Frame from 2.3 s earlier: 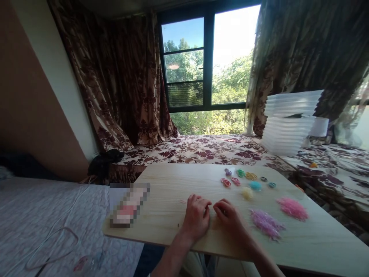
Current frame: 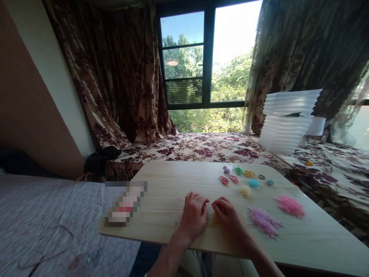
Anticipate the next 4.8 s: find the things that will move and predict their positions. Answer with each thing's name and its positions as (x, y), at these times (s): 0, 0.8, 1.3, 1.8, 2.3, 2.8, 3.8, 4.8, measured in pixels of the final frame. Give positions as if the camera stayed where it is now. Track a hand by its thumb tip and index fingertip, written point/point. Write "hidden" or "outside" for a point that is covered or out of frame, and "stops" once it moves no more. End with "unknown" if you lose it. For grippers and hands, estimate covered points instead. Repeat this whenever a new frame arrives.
small pink rubber band: hidden hidden hidden hidden (211, 206) (215, 202) (281, 208) (301, 205)
right hand: (214, 202)/(212, 208) (211, 200)/(213, 203) (215, 201)/(213, 206) (215, 201)/(213, 206) (212, 204)/(211, 206) (216, 201)/(214, 207) (284, 207)/(280, 209) (302, 205)/(299, 207)

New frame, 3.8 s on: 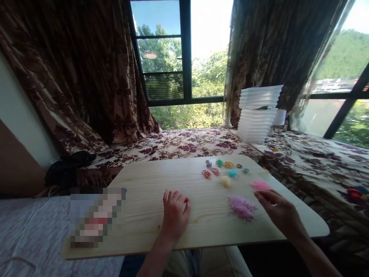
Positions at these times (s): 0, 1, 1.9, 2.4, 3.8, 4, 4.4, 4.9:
small pink rubber band: (255, 193) (270, 187) hidden hidden hidden hidden hidden hidden
left hand: (186, 198)/(189, 203) (186, 199)/(188, 204) (187, 198)/(189, 203) (187, 198)/(189, 202) (165, 197)/(164, 202) (166, 196)/(167, 200) (175, 199)/(178, 202) (174, 199)/(178, 201)
right hand: (257, 193)/(254, 194) (271, 188)/(268, 189) (235, 193)/(232, 192) (202, 199)/(198, 201) stops

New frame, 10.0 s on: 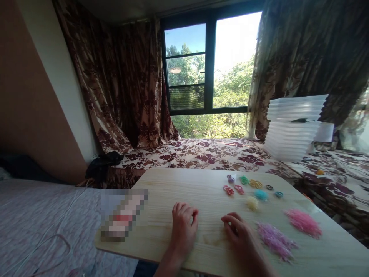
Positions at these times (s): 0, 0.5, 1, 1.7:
left hand: (194, 212)/(199, 215) (194, 210)/(199, 213) (205, 216)/(209, 219) (210, 220)/(216, 224)

